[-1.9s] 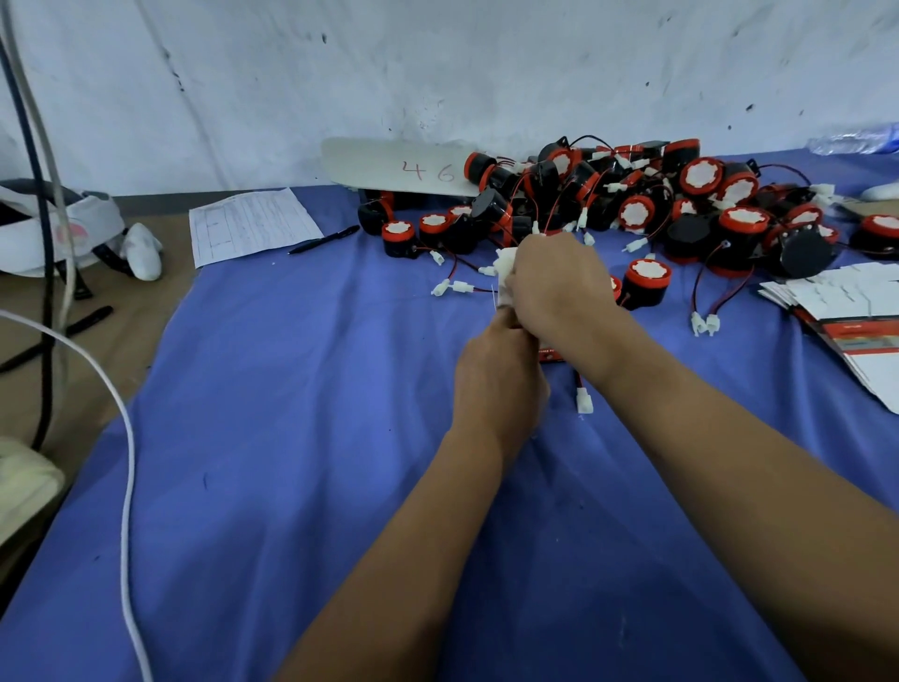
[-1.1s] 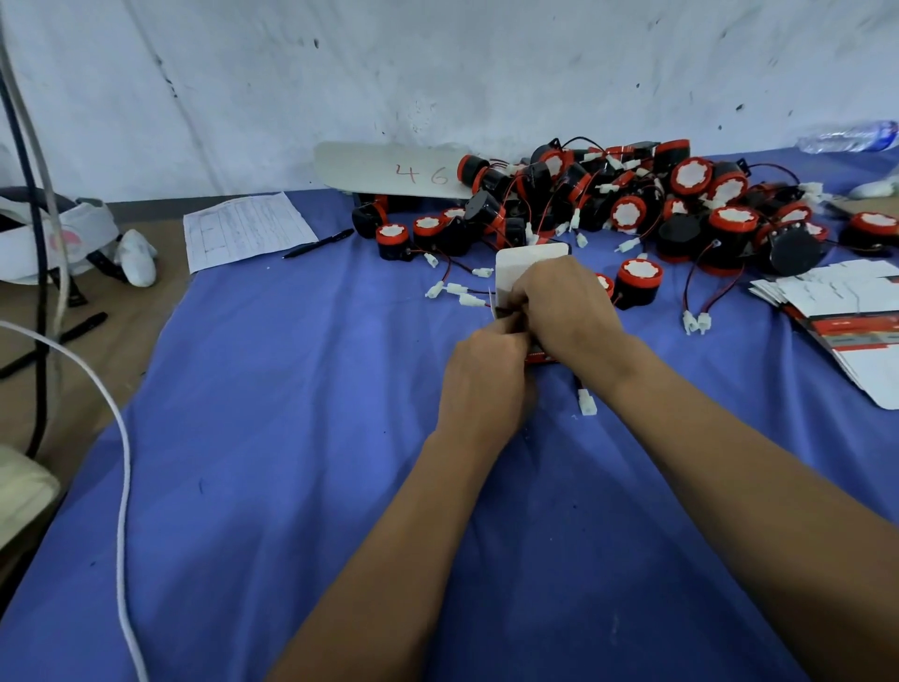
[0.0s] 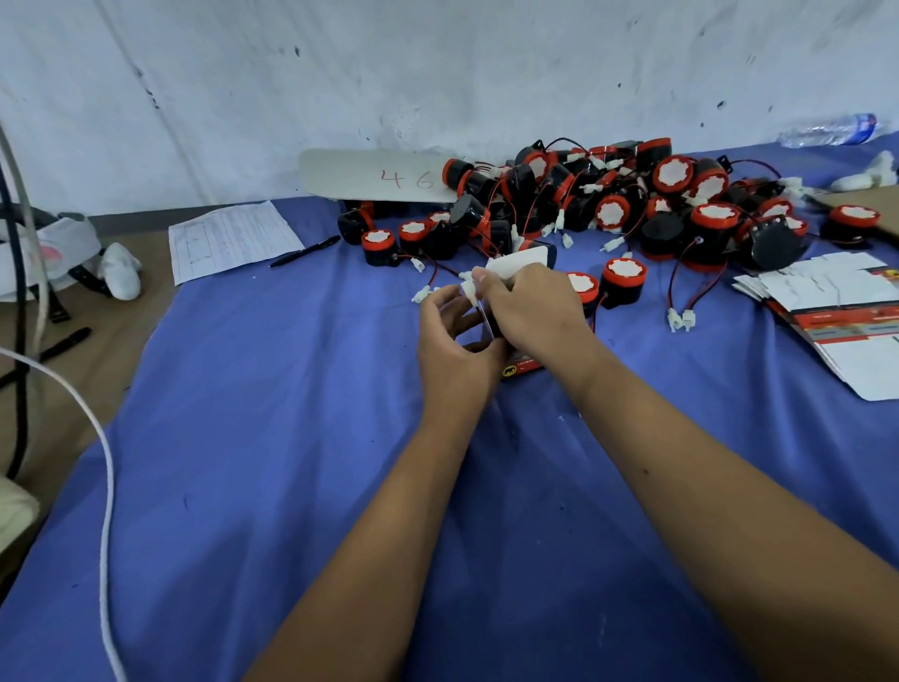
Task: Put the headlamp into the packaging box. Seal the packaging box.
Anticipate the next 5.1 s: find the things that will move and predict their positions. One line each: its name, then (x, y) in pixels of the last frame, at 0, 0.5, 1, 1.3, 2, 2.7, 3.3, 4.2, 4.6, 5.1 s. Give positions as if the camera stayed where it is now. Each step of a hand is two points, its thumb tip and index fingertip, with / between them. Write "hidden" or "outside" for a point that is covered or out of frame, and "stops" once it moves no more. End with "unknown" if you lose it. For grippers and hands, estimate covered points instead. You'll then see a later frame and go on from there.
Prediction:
red and white packaging box: (511, 346) (520, 343) (523, 334) (503, 310) (508, 310) (522, 348) (517, 342) (519, 331) (521, 328) (510, 343)
left hand: (507, 331)/(465, 288) (505, 331)/(486, 293) (506, 329)/(492, 305) (503, 327)/(483, 299) (489, 349)/(489, 304) (507, 354)/(491, 309) (506, 353)/(491, 304) (491, 348)/(482, 305) (505, 361)/(499, 298) (501, 358)/(496, 325)
right hand: (478, 261)/(492, 309) (493, 268)/(504, 307) (512, 259)/(512, 290) (493, 288)/(497, 297) (495, 326)/(491, 326) (505, 338)/(507, 336) (520, 320)/(518, 326) (539, 302)/(554, 322) (532, 324)/(523, 292) (512, 341)/(515, 325)

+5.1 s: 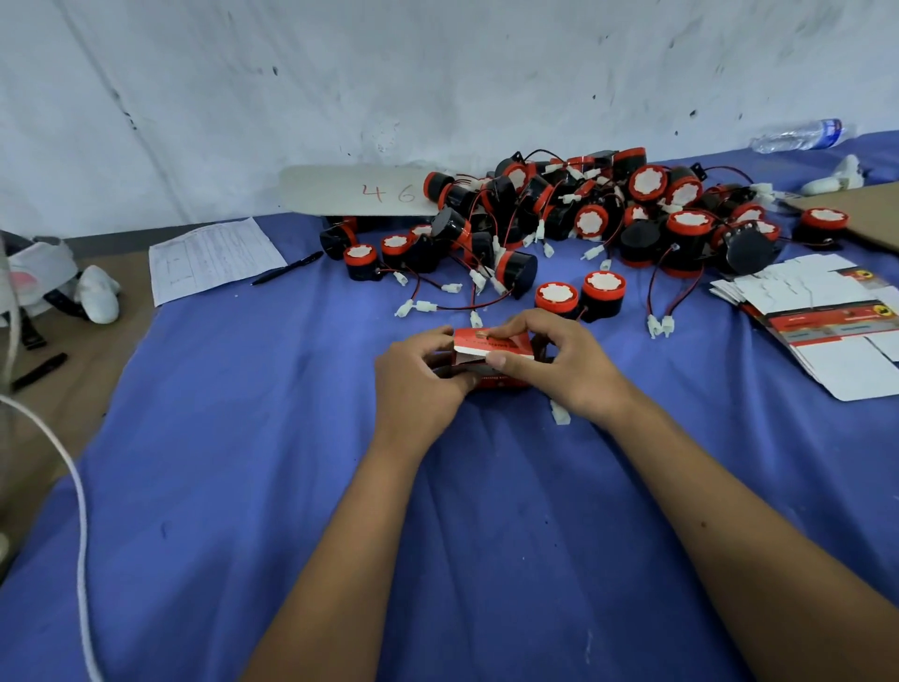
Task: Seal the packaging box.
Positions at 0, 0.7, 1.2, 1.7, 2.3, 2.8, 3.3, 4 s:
red and white packaging box: (490, 356) (490, 371) (493, 378) (490, 373) (489, 372) (475, 365) (479, 363) (477, 356)
left hand: (482, 371)/(476, 338) (457, 336)/(474, 333) (463, 351)/(477, 343) (480, 371)/(475, 338) (483, 408)/(466, 324) (491, 384)/(464, 323) (465, 371)/(469, 344) (470, 374)/(471, 350)
right hand: (491, 354)/(494, 338) (488, 368)/(492, 351) (491, 387)/(482, 348) (481, 378)/(482, 342) (485, 359)/(481, 334) (486, 363)/(460, 343) (511, 352)/(501, 346) (498, 372)/(502, 364)

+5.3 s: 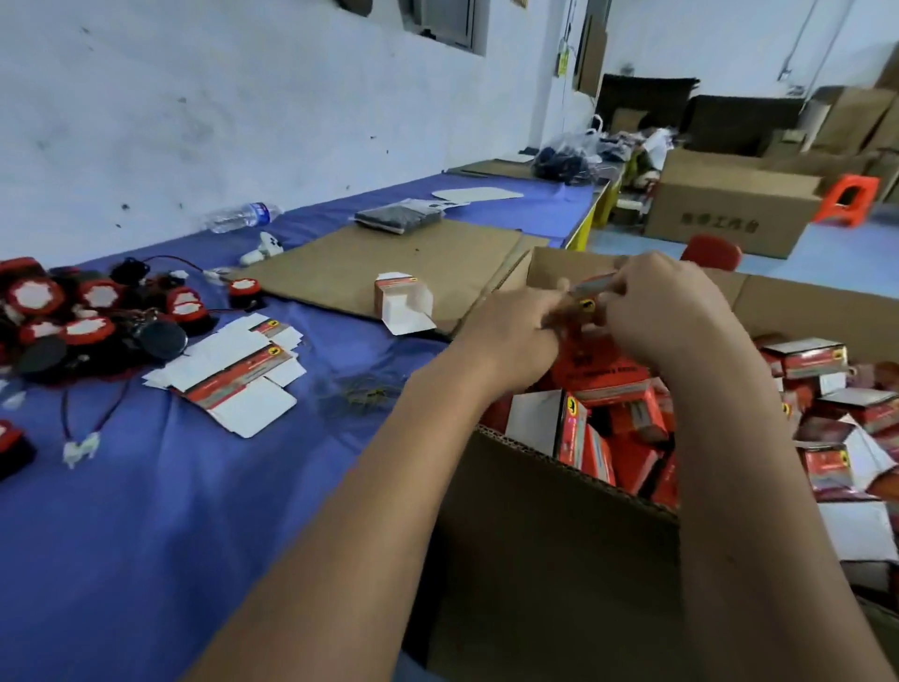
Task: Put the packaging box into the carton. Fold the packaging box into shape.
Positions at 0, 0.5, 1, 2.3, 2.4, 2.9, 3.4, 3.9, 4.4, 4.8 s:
red and white packaging box: (232, 377) (232, 377) (223, 375) outside outside outside outside outside outside outside
left hand: (563, 326)/(586, 316) (316, 363)/(338, 347) (175, 412)/(183, 409) outside outside outside outside outside outside outside
right hand: (612, 302)/(607, 309) (356, 300)/(347, 306) (182, 413)/(251, 327) outside outside outside outside outside outside outside

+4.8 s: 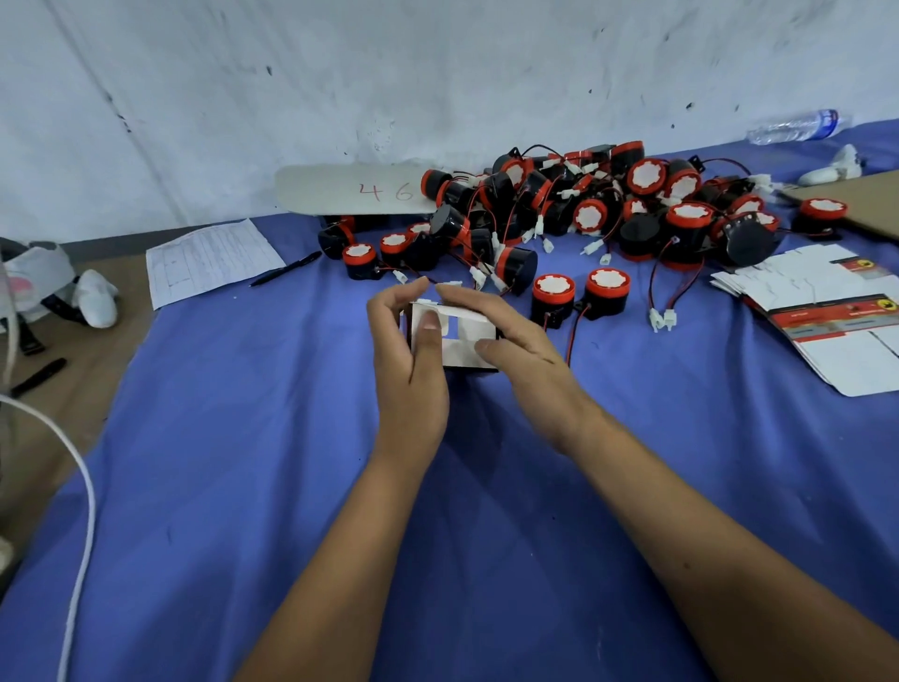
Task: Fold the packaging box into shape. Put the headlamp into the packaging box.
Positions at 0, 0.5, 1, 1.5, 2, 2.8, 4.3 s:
red and white packaging box: (455, 335) (469, 326) (475, 338) (466, 336) (469, 341) (485, 338) (453, 351)
left hand: (423, 315)/(419, 292) (420, 302)/(406, 270) (432, 298)/(463, 278) (421, 299)/(458, 281) (428, 308)/(465, 296) (448, 311)/(482, 299) (413, 343)/(421, 338)
right hand: (480, 340)/(444, 296) (469, 335)/(486, 273) (472, 337)/(479, 298) (474, 345)/(490, 283) (472, 356)/(475, 311) (469, 361)/(470, 317) (516, 320)/(524, 280)

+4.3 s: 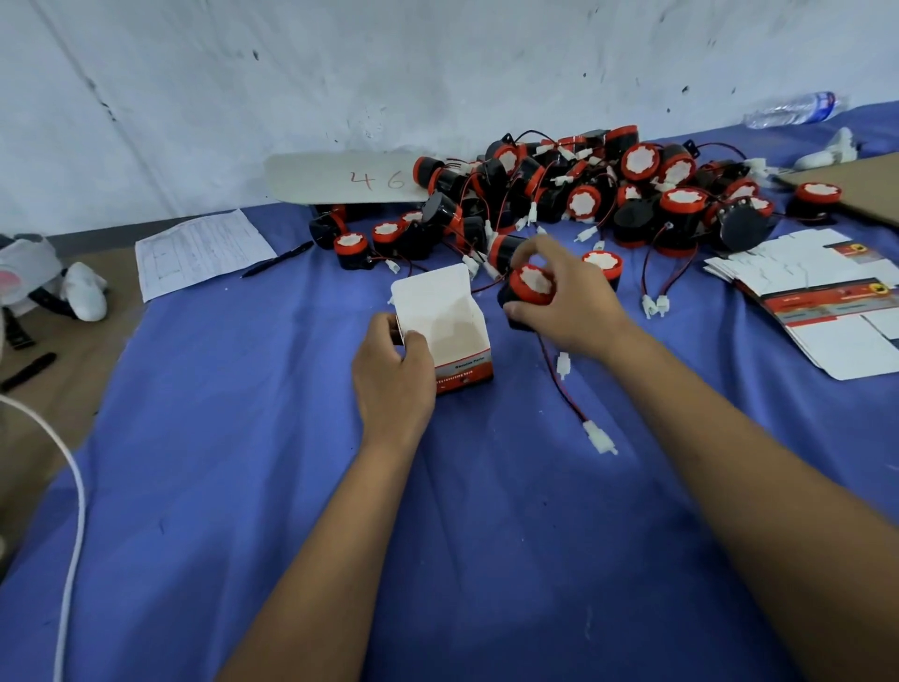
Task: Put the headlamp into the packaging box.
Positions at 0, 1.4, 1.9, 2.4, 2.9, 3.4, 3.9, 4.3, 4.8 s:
red and white packaging box: (445, 340) (437, 344) (446, 334) (460, 345) (447, 339) (451, 340) (481, 352) (478, 329) (457, 317)
red and black headlamp: (528, 293) (436, 333) (444, 337) (453, 342) hidden hidden hidden (474, 334) hidden
left hand: (405, 332)/(412, 327) (425, 346)/(442, 354) (429, 334)/(431, 353) (430, 331)/(430, 337) (457, 345)/(451, 352) (476, 371)/(460, 335) (448, 356)/(464, 335) (457, 360)/(467, 352) (460, 363)/(474, 369)
right hand: (508, 308)/(516, 268) (448, 345)/(434, 311) (470, 341)/(462, 359) (524, 324)/(538, 357) (457, 322)/(470, 326) (472, 314)/(468, 317) (478, 317)/(480, 325) (512, 269)/(506, 273) (489, 295)/(478, 304)

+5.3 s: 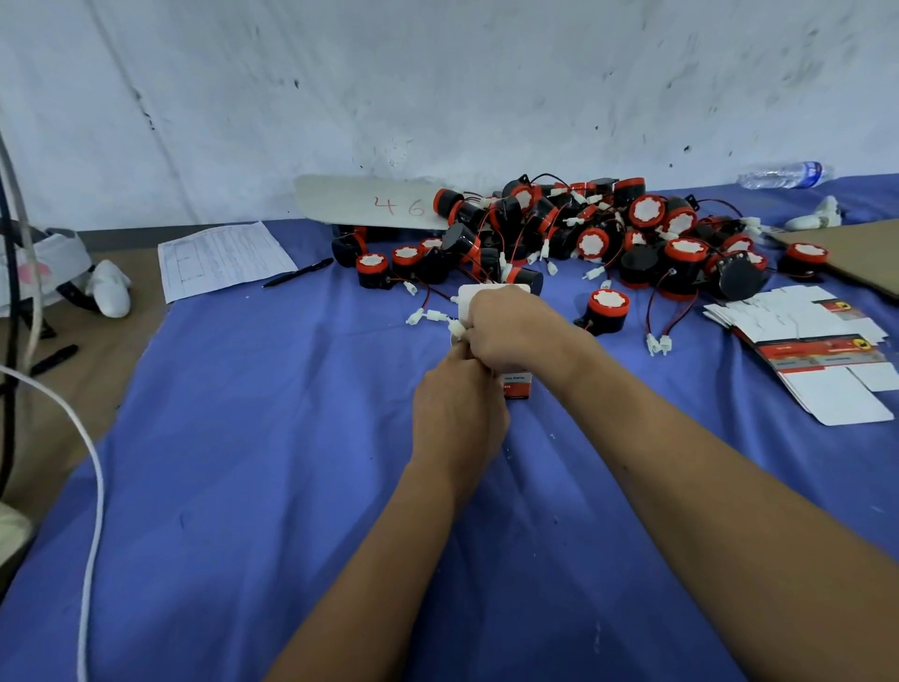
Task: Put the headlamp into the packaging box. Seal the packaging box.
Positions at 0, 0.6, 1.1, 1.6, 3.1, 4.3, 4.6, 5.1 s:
red and white packaging box: (508, 377) (503, 383) (499, 354) (478, 352) (493, 375) stops
left hand: (478, 377)/(485, 378) (467, 379)/(475, 396) (470, 373)/(470, 389) (448, 350)/(455, 331) (464, 361)/(482, 337) (491, 419)/(477, 355) (490, 418)/(481, 352) (474, 379)/(470, 349)
right hand: (480, 330)/(488, 338) (459, 305)/(476, 327) (478, 342)/(487, 365) (484, 354)/(471, 369) (500, 358)/(496, 329) (487, 393)/(480, 352) (489, 377)/(474, 345) (500, 378)/(475, 351)

